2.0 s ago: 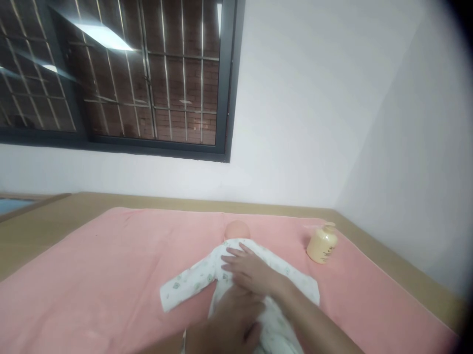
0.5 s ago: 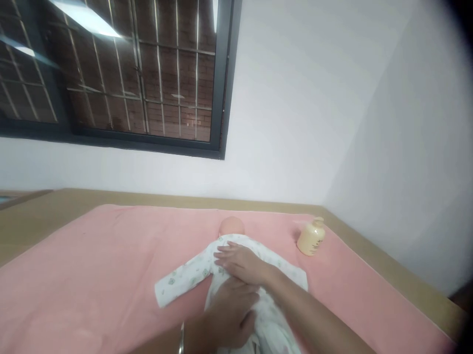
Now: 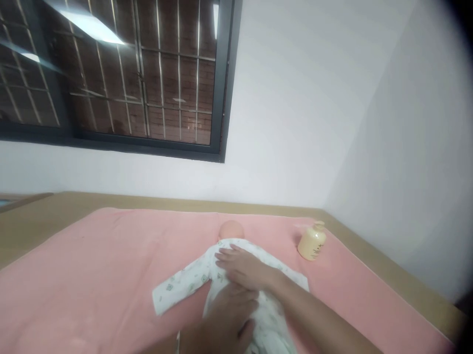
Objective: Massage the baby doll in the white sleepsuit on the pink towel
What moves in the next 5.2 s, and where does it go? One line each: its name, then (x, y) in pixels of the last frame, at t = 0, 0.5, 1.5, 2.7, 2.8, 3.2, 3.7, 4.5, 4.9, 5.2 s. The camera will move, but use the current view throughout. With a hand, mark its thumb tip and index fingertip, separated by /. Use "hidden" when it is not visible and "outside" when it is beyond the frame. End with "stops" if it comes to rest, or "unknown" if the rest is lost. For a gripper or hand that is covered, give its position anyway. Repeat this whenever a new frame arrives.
left hand: (250, 322)/(260, 309) (254, 320)/(267, 303) (230, 245)/(227, 252) (229, 262)/(217, 250) (228, 262)/(216, 251) (227, 251)/(220, 250) (229, 243)/(224, 252) (240, 269)/(224, 255) (235, 238)/(227, 250) (237, 241)/(224, 251)
right hand: (228, 273)/(213, 265) (229, 271)/(217, 263) (248, 242)/(247, 249) (247, 245)/(245, 246) (247, 244)/(246, 247) (244, 253)/(244, 249) (243, 253)/(243, 251) (249, 240)/(247, 249) (243, 268)/(245, 252) (243, 239)/(245, 250)

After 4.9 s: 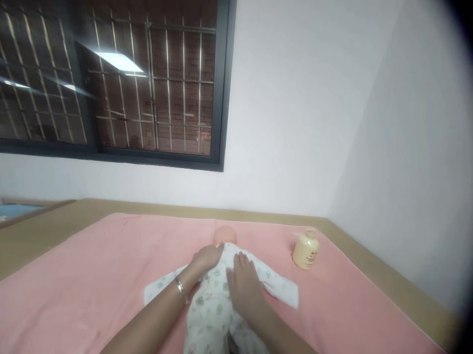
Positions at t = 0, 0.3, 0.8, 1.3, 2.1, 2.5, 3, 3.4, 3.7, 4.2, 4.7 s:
left hand: (225, 242)/(219, 253) (227, 244)/(218, 255) (222, 245)/(217, 254) (223, 244)/(218, 256) (223, 245)/(218, 255) (223, 244)/(218, 257) (222, 251)/(218, 255) (229, 265)/(221, 252) (224, 255)/(216, 253) stops
right hand: (230, 270)/(235, 256) (235, 244)/(237, 255) (235, 244)/(237, 256) (235, 244)/(238, 256) (236, 244)/(238, 256) (236, 244)/(238, 257) (231, 257)/(235, 255) (236, 247)/(237, 256) (234, 254)/(235, 262) stops

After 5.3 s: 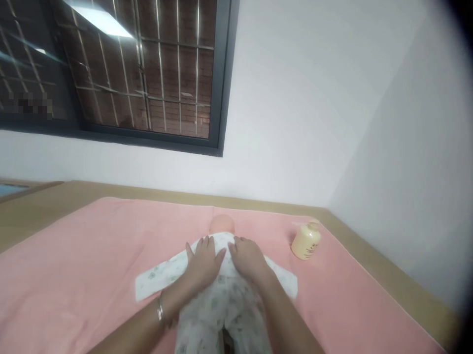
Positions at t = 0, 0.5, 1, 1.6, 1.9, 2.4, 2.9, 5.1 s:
left hand: (222, 248)/(216, 240) (233, 268)/(223, 249) (216, 234)/(211, 246) (224, 236)/(216, 244) (223, 236)/(216, 245) (222, 236)/(216, 246) (221, 236)/(216, 246) (228, 255)/(218, 241)

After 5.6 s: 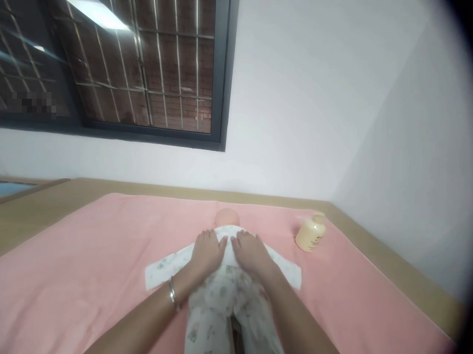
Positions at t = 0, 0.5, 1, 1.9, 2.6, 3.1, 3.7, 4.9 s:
left hand: (226, 239)/(218, 237) (223, 232)/(216, 239) (228, 241)/(220, 232) (223, 255)/(222, 241) (224, 232)/(218, 243) (223, 233)/(218, 244) (222, 233)/(217, 244) (251, 311)/(256, 287)

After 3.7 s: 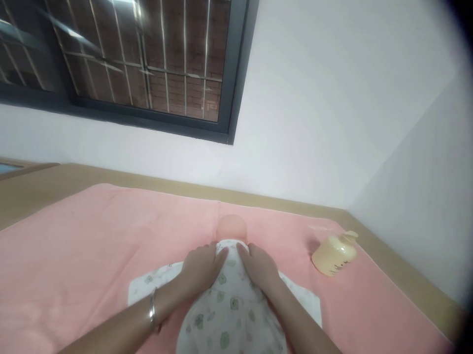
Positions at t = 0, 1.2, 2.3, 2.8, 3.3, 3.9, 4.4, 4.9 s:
baby doll in white sleepsuit: (231, 293) (229, 311) (224, 316) (225, 309) (227, 316) (227, 316) (227, 322) (225, 318)
left hand: (226, 248)/(219, 259) outside/(272, 339) outside/(279, 340) outside/(273, 341) outside/(271, 350) outside/(275, 352) outside/(278, 350) outside/(272, 347)
right hand: (240, 243)/(245, 257) (229, 284)/(213, 269) (234, 322)/(217, 290) (243, 300)/(236, 264) (225, 279)/(218, 252) (222, 280)/(211, 261) (211, 316)/(196, 292) (251, 307)/(239, 269)

